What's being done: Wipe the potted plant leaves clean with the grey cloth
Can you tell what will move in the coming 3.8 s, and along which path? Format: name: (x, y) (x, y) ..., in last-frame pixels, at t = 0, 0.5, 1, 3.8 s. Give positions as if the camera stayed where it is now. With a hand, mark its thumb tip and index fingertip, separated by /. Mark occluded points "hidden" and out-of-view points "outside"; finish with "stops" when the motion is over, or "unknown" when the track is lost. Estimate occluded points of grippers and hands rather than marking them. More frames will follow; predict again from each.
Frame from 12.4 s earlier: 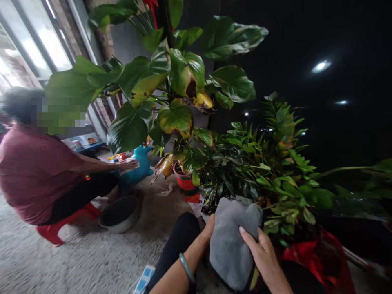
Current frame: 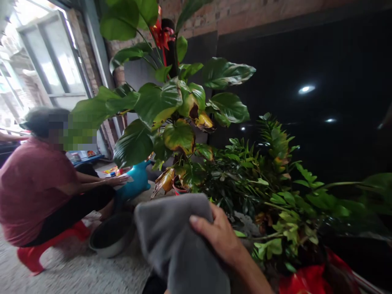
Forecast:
grey cloth with yellow-green underside: (181, 245) (253, 205) (216, 245) (276, 258)
right hand: (195, 218)/(191, 205) (260, 195)/(264, 193) (224, 225)/(224, 222) unknown

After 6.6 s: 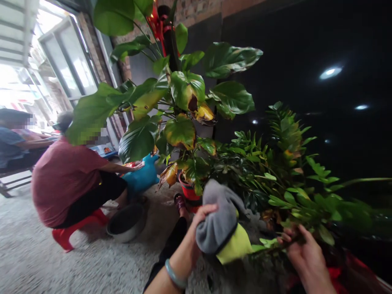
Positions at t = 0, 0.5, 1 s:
grey cloth with yellow-green underside: hidden (242, 232) (248, 248)

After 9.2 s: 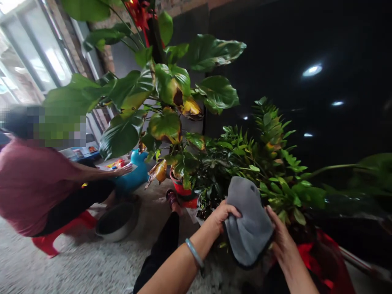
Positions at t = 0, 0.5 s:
grey cloth with yellow-green underside: (248, 220) (257, 221)
left hand: (238, 217)/(242, 206) (253, 218)/(250, 201)
right hand: (262, 208)/(260, 211) (267, 216)/(270, 217)

